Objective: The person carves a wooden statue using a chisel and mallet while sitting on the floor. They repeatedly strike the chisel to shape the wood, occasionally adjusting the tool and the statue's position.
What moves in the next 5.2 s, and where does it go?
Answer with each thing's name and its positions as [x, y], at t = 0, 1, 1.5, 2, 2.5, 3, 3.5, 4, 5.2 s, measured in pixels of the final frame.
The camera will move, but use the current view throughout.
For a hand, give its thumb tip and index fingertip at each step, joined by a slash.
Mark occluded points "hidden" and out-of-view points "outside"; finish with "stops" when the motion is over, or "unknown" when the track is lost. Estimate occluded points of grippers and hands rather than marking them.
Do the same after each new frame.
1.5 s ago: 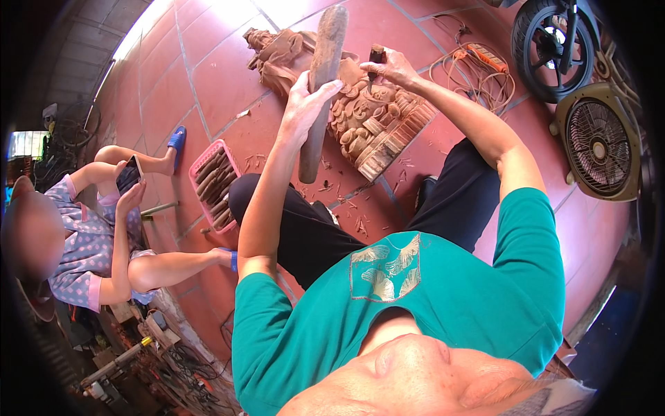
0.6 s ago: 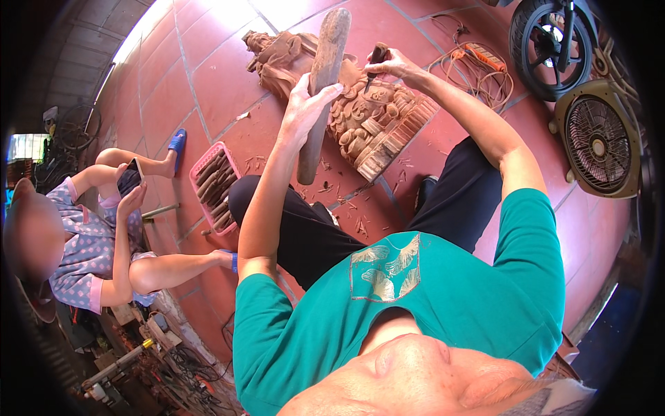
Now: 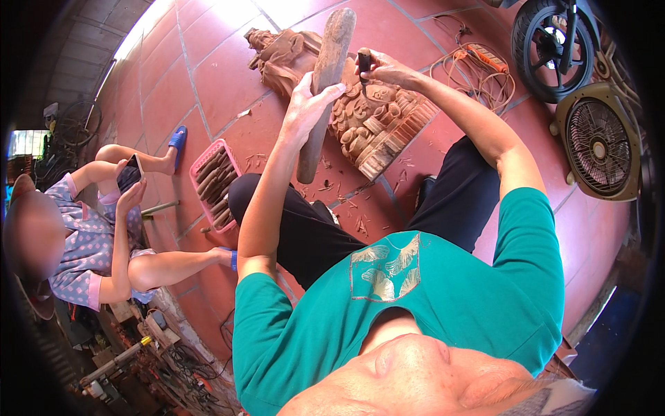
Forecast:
long wooden mallet: [323, 90] [331, 99] [323, 86] [332, 117] [328, 113] [334, 117] [350, 119] [350, 123] [357, 118]
dark-handled carving chisel: [364, 69] [359, 72] [354, 78] [356, 78] [357, 86] [367, 85] [372, 91] [377, 88] [388, 92]
left hand: [343, 85]/[333, 80] [347, 98]/[331, 84] [339, 92]/[325, 81] [347, 118]/[340, 118] [344, 119]/[333, 113] [352, 124]/[336, 112] [365, 129]/[342, 112] [364, 131]/[348, 115] [372, 133]/[355, 115]
right hand: [362, 75]/[354, 64] [352, 84]/[351, 72] [350, 91]/[341, 71] [352, 91]/[349, 78] [359, 98]/[353, 86] [366, 98]/[362, 90] [370, 100]/[362, 90] [371, 98]/[369, 88] [383, 107]/[386, 98]

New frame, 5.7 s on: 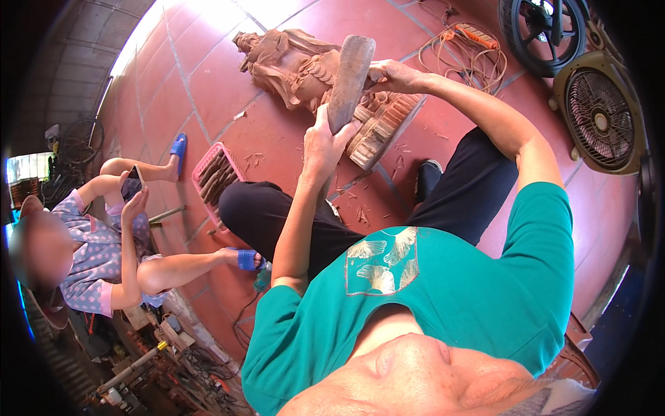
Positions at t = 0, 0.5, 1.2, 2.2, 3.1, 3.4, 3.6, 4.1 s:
long wooden mallet: [340, 114] [352, 110] [353, 109] [321, 111] [324, 111] [328, 111] [329, 113] [326, 103]
dark-handled carving chisel: [374, 77] [384, 80] [386, 76] [364, 68] [363, 71] stops
left hand: [357, 123]/[336, 107] [370, 122]/[344, 100] [368, 120]/[348, 101] [339, 117]/[328, 109] [342, 118]/[329, 109] [345, 119]/[332, 109] [347, 120]/[334, 111] [343, 112]/[331, 104]
right hand: [369, 92]/[369, 82] [372, 92]/[376, 83] [379, 92]/[380, 85] [365, 77]/[355, 66] [365, 80]/[352, 69] [359, 78]/[350, 69] stops

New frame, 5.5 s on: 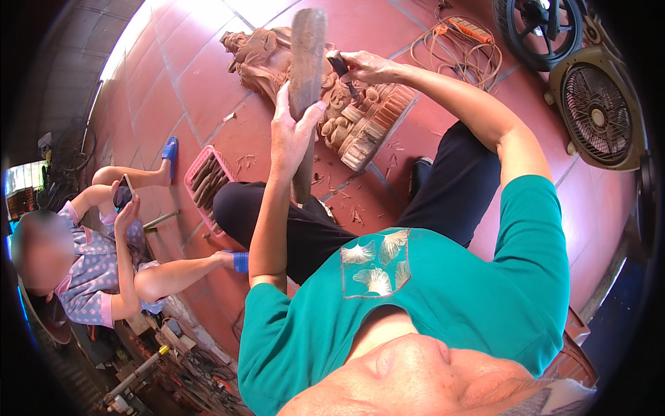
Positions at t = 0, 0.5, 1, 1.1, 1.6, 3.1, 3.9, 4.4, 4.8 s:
long wooden mallet: [304, 99] [310, 100] [312, 103] [312, 101] [305, 102] [325, 109] [327, 111] [315, 113] [313, 111]
dark-handled carving chisel: [342, 70] [345, 70] [351, 65] [353, 63] [338, 77] [366, 64] [365, 68] [351, 72] [342, 75]
left hand: [321, 102]/[300, 82] [330, 101]/[303, 78] [330, 101]/[308, 80] [327, 101]/[306, 81] [321, 104]/[299, 87] [346, 117]/[320, 97] [347, 115]/[321, 98] [337, 119]/[313, 96] [332, 120]/[309, 97]
right hand: [340, 79]/[330, 67] [341, 77]/[340, 68] [348, 71]/[343, 61] [348, 70]/[341, 59] [337, 86]/[329, 73] [357, 75]/[353, 73] [356, 75]/[356, 75] [344, 85]/[337, 73] [340, 86]/[331, 76]

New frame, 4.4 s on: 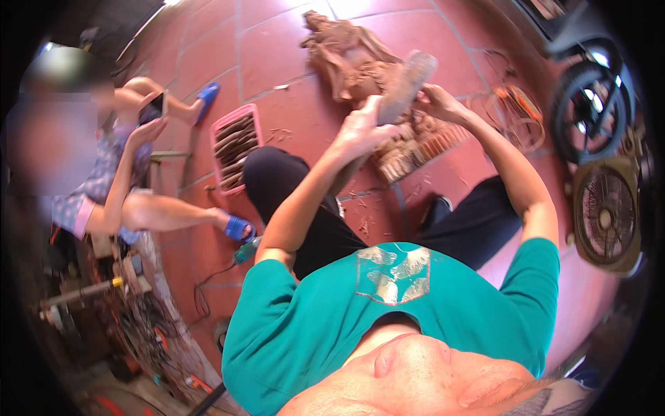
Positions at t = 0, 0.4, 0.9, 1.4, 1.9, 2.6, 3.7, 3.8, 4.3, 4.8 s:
dark-handled carving chisel: [420, 97] [413, 96] [404, 100] [399, 103] [404, 102] [418, 95] [418, 95] [419, 94] [417, 93] [414, 94]
left hand: [400, 130]/[385, 101] [397, 129]/[382, 100] [390, 125]/[379, 96] [386, 126]/[371, 100] [390, 130]/[376, 107] [394, 130]/[380, 106] [393, 129]/[379, 106] [394, 129]/[380, 106] [395, 130]/[380, 105] [398, 121]/[384, 100]
right hand: [409, 105]/[407, 92] [408, 104]/[403, 92] [402, 112]/[399, 96] [399, 116]/[394, 99] [402, 111]/[398, 96] [414, 103]/[406, 80] [411, 95]/[411, 78] [411, 95]/[412, 80] stops

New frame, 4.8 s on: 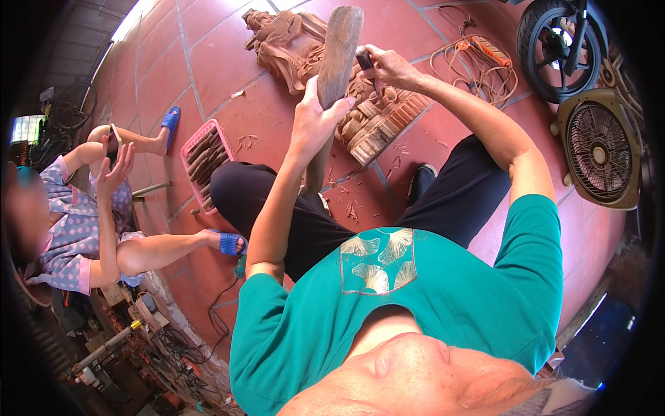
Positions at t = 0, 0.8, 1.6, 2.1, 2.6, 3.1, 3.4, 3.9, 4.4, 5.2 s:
dark-handled carving chisel: [367, 67] [373, 64] [368, 70] [367, 74] [365, 72] [368, 69] [357, 72] [355, 75] [361, 68] [363, 71]
left hand: [352, 101]/[333, 82] [352, 102]/[333, 87] [354, 102]/[329, 79] [348, 99]/[326, 76] [351, 106]/[326, 83] [349, 105]/[323, 84] [345, 104]/[322, 83] [342, 106]/[320, 86] [345, 106]/[324, 85] [338, 101]/[319, 82]
right hand: [361, 74]/[358, 56] [365, 68]/[363, 51] [359, 78]/[359, 58] [357, 82]/[353, 62] [354, 88]/[351, 68] [355, 77]/[359, 64] [348, 87]/[349, 68] [347, 91]/[341, 69] [349, 84]/[350, 64] [349, 73]/[358, 59]

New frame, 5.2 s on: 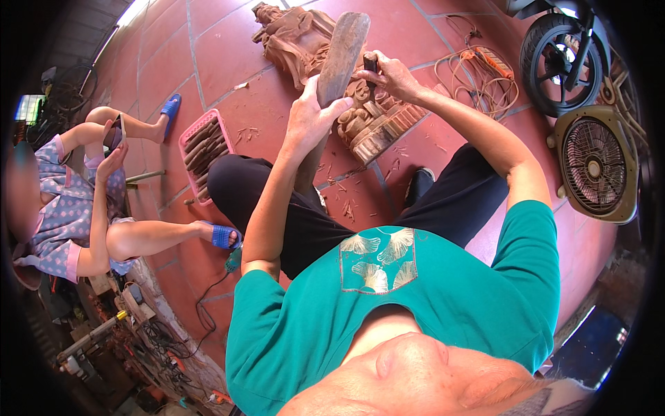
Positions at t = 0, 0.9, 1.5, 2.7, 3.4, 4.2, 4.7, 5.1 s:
long wooden mallet: [328, 95] [329, 103] [326, 89] [346, 104] [342, 95] [350, 99] [349, 107] [353, 101]
dark-handled carving chisel: [371, 72] [365, 76] [373, 78] [382, 85] [386, 88] [389, 96] stops
left hand: [346, 98]/[328, 78] [343, 105]/[326, 83] [348, 92]/[331, 77] [363, 113]/[343, 88] [367, 103]/[345, 74] [374, 109]/[351, 79] [368, 118]/[344, 91] [376, 112]/[354, 82]
right hand: [357, 73]/[366, 59] [353, 83]/[359, 71] [362, 84]/[373, 74] [368, 91]/[372, 79] [377, 99]/[385, 91] [381, 106]/[386, 98] stops

